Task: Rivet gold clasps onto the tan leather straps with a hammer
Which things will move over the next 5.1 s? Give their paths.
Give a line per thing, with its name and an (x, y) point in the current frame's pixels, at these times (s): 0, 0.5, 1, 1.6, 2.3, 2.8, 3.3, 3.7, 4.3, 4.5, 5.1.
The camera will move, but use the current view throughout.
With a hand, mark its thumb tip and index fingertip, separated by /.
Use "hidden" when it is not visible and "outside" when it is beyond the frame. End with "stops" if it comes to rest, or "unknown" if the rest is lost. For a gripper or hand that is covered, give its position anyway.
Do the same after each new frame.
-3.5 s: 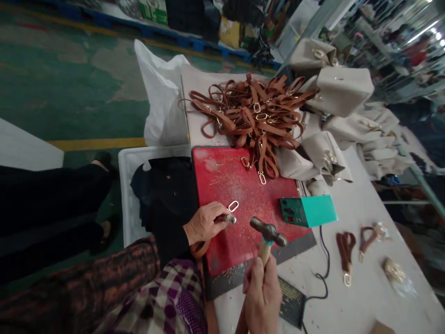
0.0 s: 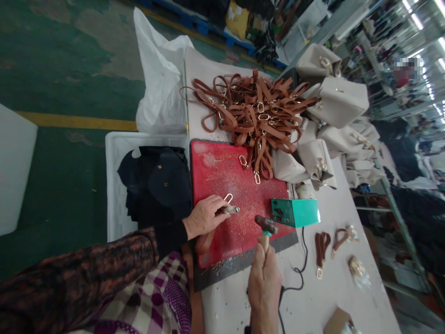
wooden-handled ball-peen hammer: (264, 244) (239, 232) (243, 246) stops
white-wrapped metal punch: (232, 210) (223, 199) (229, 205) (234, 229) (228, 203) (233, 201) (241, 167) (264, 203) (261, 223) (262, 229) (252, 239)
tan leather strap with gold clasp: (206, 239) (199, 232) (204, 246) (204, 270) (329, 247) stops
tan leather strap with gold clasp: hidden hidden hidden hidden hidden hidden hidden (240, 194) (223, 232) (219, 232) (220, 223)
tan leather strap with gold clasp: hidden hidden hidden hidden hidden hidden hidden (249, 173) (239, 182) stops
left hand: (230, 214)/(230, 212) (222, 201)/(227, 203) (231, 214)/(236, 213) (239, 240)/(236, 232) (229, 213)/(228, 208) (226, 217)/(226, 205) (221, 212)/(224, 209) (231, 209)/(240, 186) (235, 231)/(243, 225) (228, 232)/(238, 224) (216, 226)/(218, 225)
right hand: (258, 248)/(255, 245) (236, 234)/(240, 227) (255, 242)/(254, 233) (234, 247)/(243, 226) (358, 283)/(373, 289) (237, 198)/(231, 196) (241, 168)/(241, 169) (257, 196)/(253, 203) (258, 219)/(253, 230) (254, 220)/(249, 226) (261, 231)/(251, 227)

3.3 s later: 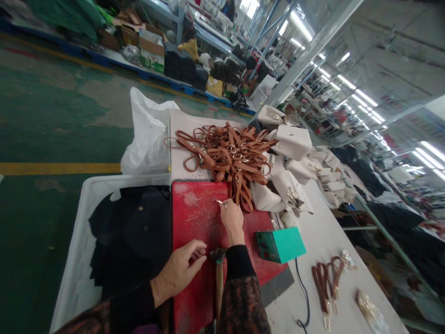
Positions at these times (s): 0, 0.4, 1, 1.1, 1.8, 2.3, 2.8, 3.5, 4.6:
wooden-handled ball-peen hammer: (219, 278) (219, 278) (219, 278) (219, 278) (219, 278) (219, 278) (219, 278) (219, 278) (230, 294)
white-wrapped metal punch: (222, 203) (239, 242) (239, 265) (242, 272) (235, 287) (221, 282) (219, 281) (212, 281) (209, 278)
tan leather strap with gold clasp: hidden (217, 235) (200, 283) (197, 284) (202, 272) (201, 274) (201, 274) (199, 279) (202, 276)
tan leather strap with gold clasp: hidden (229, 209) (221, 219) stops
left hand: (203, 257)/(206, 252) (210, 252)/(216, 225) (211, 280)/(221, 270) (206, 282)/(218, 269) (197, 277)/(200, 275) (198, 276)/(194, 281) (198, 276)/(195, 282) (202, 277)/(209, 271) (211, 281)/(209, 280)
right hand: (222, 205)/(222, 205) (231, 234)/(230, 242) (234, 260)/(233, 275) (232, 262)/(230, 270) (243, 275)/(235, 271) (223, 282)/(222, 274) (220, 282)/(219, 273) (210, 279)/(208, 271) (229, 297)/(228, 289)

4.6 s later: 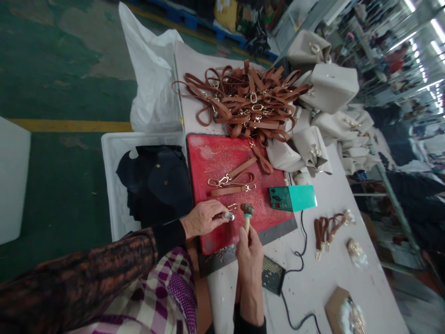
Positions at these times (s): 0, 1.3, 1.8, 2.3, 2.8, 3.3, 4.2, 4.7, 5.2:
wooden-handled ball-peen hammer: (247, 227) (258, 251) (270, 243) (246, 221) (240, 217) stops
white-wrapped metal punch: (227, 216) (228, 215) (227, 214) (219, 192) (236, 213) (284, 251) (280, 257) (235, 221) (228, 231)
tan leather strap with gold clasp: (221, 214) (222, 213) (222, 211) (211, 224) (228, 223) (220, 224) (344, 249) stops
tan leather strap with gold clasp: (229, 190) (229, 190) (229, 190) (229, 190) (229, 190) (229, 190) (229, 190) (235, 203) (219, 226)
left hand: (229, 218)/(228, 218) (228, 218)/(227, 219) (228, 219)/(226, 220) (222, 196)/(226, 200) (238, 226)/(242, 220) (229, 230)/(235, 233) (228, 210)/(234, 204) (230, 227)/(234, 227) (220, 276)/(224, 276)
right hand: (245, 230)/(243, 225) (254, 256)/(249, 254) (260, 242)/(255, 247) (242, 225)/(249, 215) (240, 230)/(248, 216) (280, 248)/(274, 242) (293, 246)/(288, 250) (233, 222)/(234, 206) (220, 228)/(221, 223)

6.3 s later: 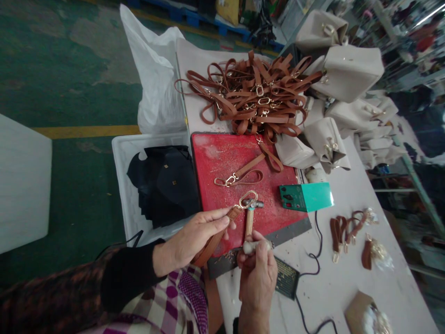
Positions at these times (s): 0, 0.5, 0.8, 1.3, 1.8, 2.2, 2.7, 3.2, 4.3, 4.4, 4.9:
white-wrapped metal punch: (255, 247) (263, 248) (261, 246) (254, 235) (247, 231) (241, 231) (236, 230) (235, 228) (231, 227) (229, 226) (231, 214)
tan leather strap with gold clasp: (216, 238) (224, 223) (223, 223) (227, 217) (225, 215) (224, 217) (224, 216) (223, 218) (223, 221) (223, 221) (206, 239)
left hand: (230, 218)/(238, 224) (223, 225)/(233, 217) (221, 225)/(228, 219) (225, 222)/(226, 223) (222, 218)/(222, 219) (221, 221)/(219, 222) (220, 221)/(219, 222) (222, 221)/(224, 216) (228, 236)/(240, 222) (230, 230)/(239, 222) (236, 221)/(238, 213)
right hand: (262, 243)/(254, 233) (265, 248)/(265, 239) (261, 246)/(263, 238) (247, 234)/(252, 227) (241, 231)/(244, 224) (235, 232)/(239, 225) (231, 230)/(233, 222) (230, 229)/(233, 221) (228, 227)/(226, 225) (229, 227)/(226, 225) (246, 222)/(251, 214)

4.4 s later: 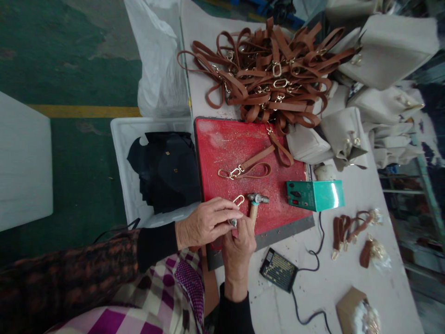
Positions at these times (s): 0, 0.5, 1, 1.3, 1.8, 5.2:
wooden-handled ball-peen hammer: (253, 215) (250, 219) (257, 238) (268, 274) (256, 252) (264, 225)
white-wrapped metal punch: (232, 222) (235, 210) (238, 219) (239, 219) (237, 217) (195, 178)
tan leather strap with gold clasp: (226, 216) (206, 234) (201, 237) (200, 239) (199, 236) (217, 239)
left hand: (234, 227)/(244, 219) (239, 217)/(243, 209) (240, 224)/(241, 220) (239, 223)/(241, 222) (239, 222)/(239, 220) (204, 172)/(201, 179)
right hand: (231, 222)/(228, 219) (249, 217)/(255, 209) (256, 237)/(249, 239) (261, 270)/(254, 273) (256, 266)/(249, 264) (245, 219)/(244, 210)

